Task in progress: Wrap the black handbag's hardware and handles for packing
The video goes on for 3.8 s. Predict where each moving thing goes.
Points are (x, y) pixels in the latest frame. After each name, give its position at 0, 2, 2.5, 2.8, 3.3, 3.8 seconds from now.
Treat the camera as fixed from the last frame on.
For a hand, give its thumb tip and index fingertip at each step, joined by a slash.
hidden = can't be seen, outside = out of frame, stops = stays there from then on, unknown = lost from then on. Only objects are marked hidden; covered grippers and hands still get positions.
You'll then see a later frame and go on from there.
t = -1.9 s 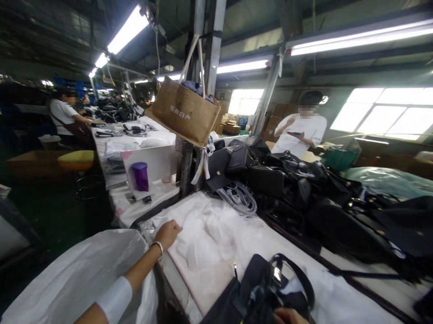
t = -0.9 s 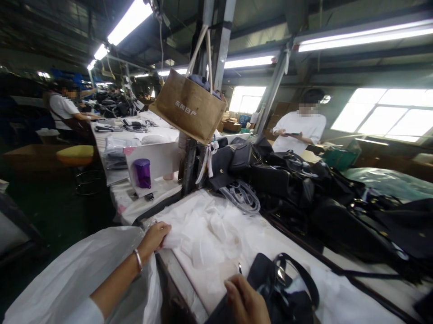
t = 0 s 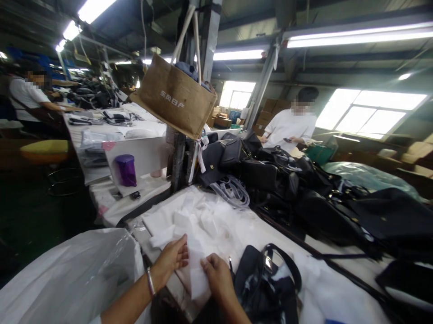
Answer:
translucent white protective sleeve: (196, 265) hidden (224, 297) (230, 293) (237, 278) (236, 283)
right hand: (204, 259)/(205, 267) outside (234, 290)/(234, 290) (241, 283)/(239, 292) (254, 287)/(252, 296) (253, 295)/(250, 304)

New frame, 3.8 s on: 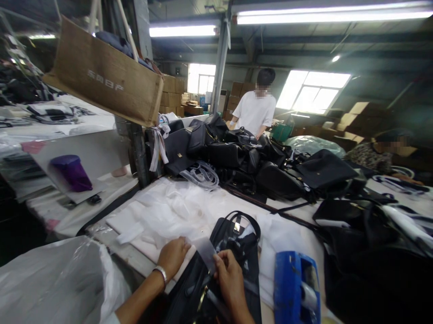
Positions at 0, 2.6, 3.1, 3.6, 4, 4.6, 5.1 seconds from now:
black handbag: (220, 274) (220, 274) (220, 274) (220, 274) (220, 274) (202, 283) (205, 285)
translucent white protective sleeve: (205, 250) (205, 284) (185, 293) outside (168, 306) (165, 289) (170, 286)
left hand: (188, 245)/(187, 250) (213, 279)/(205, 287) (194, 294)/(196, 302) outside (173, 301)/(165, 312) (170, 288)/(163, 296) (175, 285)/(171, 292)

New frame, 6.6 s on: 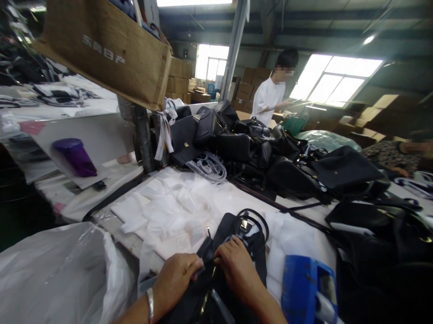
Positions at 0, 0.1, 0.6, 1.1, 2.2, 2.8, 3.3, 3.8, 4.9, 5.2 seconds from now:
black handbag: (220, 279) (224, 275) (225, 265) (226, 266) (226, 268) (223, 278) (225, 294) (225, 294) (223, 284) (228, 281)
translucent white protective sleeve: hidden hidden hidden (191, 228) (201, 219) (217, 227) (211, 253) (205, 255) (199, 267) (200, 265)
left hand: (204, 257)/(197, 279) (207, 256)/(201, 277) (217, 257)/(220, 258) (213, 261)/(221, 246) (207, 257)/(214, 241) (206, 254)/(212, 240) (206, 257)/(211, 232) (201, 254)/(196, 264) (197, 270)/(192, 273) (196, 268)/(191, 271)
right hand: (218, 259)/(215, 262) (214, 261)/(211, 266) (230, 252)/(218, 240) (194, 237)/(200, 232) (217, 222)/(209, 213) (221, 216)/(221, 220) (212, 243)/(211, 245) (214, 256)/(217, 261) (219, 287)/(217, 282) (233, 268)/(233, 268)

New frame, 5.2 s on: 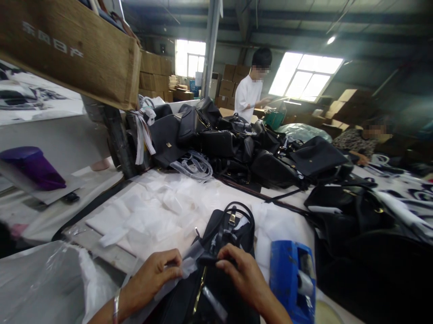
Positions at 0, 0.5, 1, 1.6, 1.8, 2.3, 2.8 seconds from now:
translucent white protective sleeve: (187, 266) (189, 266) (192, 271) (196, 269) (195, 270) (194, 262) (191, 255)
left hand: (184, 271)/(179, 274) (185, 270)/(182, 275) (192, 276)/(196, 279) (196, 267)/(195, 279) (195, 266)/(193, 279) (191, 257)/(192, 267) (189, 254)/(189, 261)
right hand: (221, 264)/(221, 264) (218, 268)/(216, 267) (206, 271)/(203, 266) (210, 268)/(208, 267) (210, 270)/(208, 266) (207, 257)/(207, 258) (205, 253)/(205, 254)

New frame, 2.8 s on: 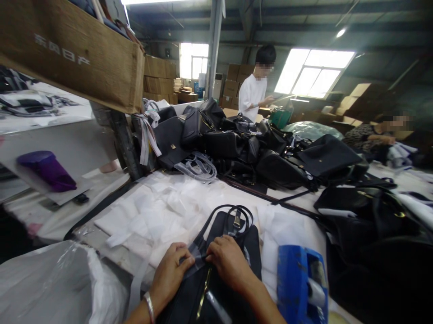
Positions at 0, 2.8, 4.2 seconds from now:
black handbag: (220, 279) (211, 318) (223, 288)
translucent white protective sleeve: (195, 258) outside (196, 251)
left hand: (193, 257)/(193, 264) outside (197, 249)/(187, 259)
right hand: (209, 257)/(208, 257) (191, 311)/(200, 309) (214, 252)/(215, 252)

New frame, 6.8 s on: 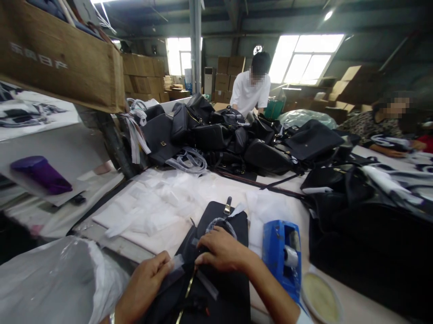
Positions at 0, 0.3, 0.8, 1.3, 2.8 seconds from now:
black handbag: (210, 270) (210, 267) (211, 264) (213, 259) (214, 265)
translucent white protective sleeve: (174, 268) (183, 260) (193, 246) (201, 236) (212, 247)
left hand: (174, 260)/(166, 276) (181, 253)/(176, 268) (190, 238)/(186, 250) (198, 230)/(195, 240) (213, 241)/(213, 245)
right hand: (197, 262)/(198, 250) (196, 254)/(196, 254) (203, 245)/(203, 245) (214, 233)/(210, 234) (225, 246)/(223, 247)

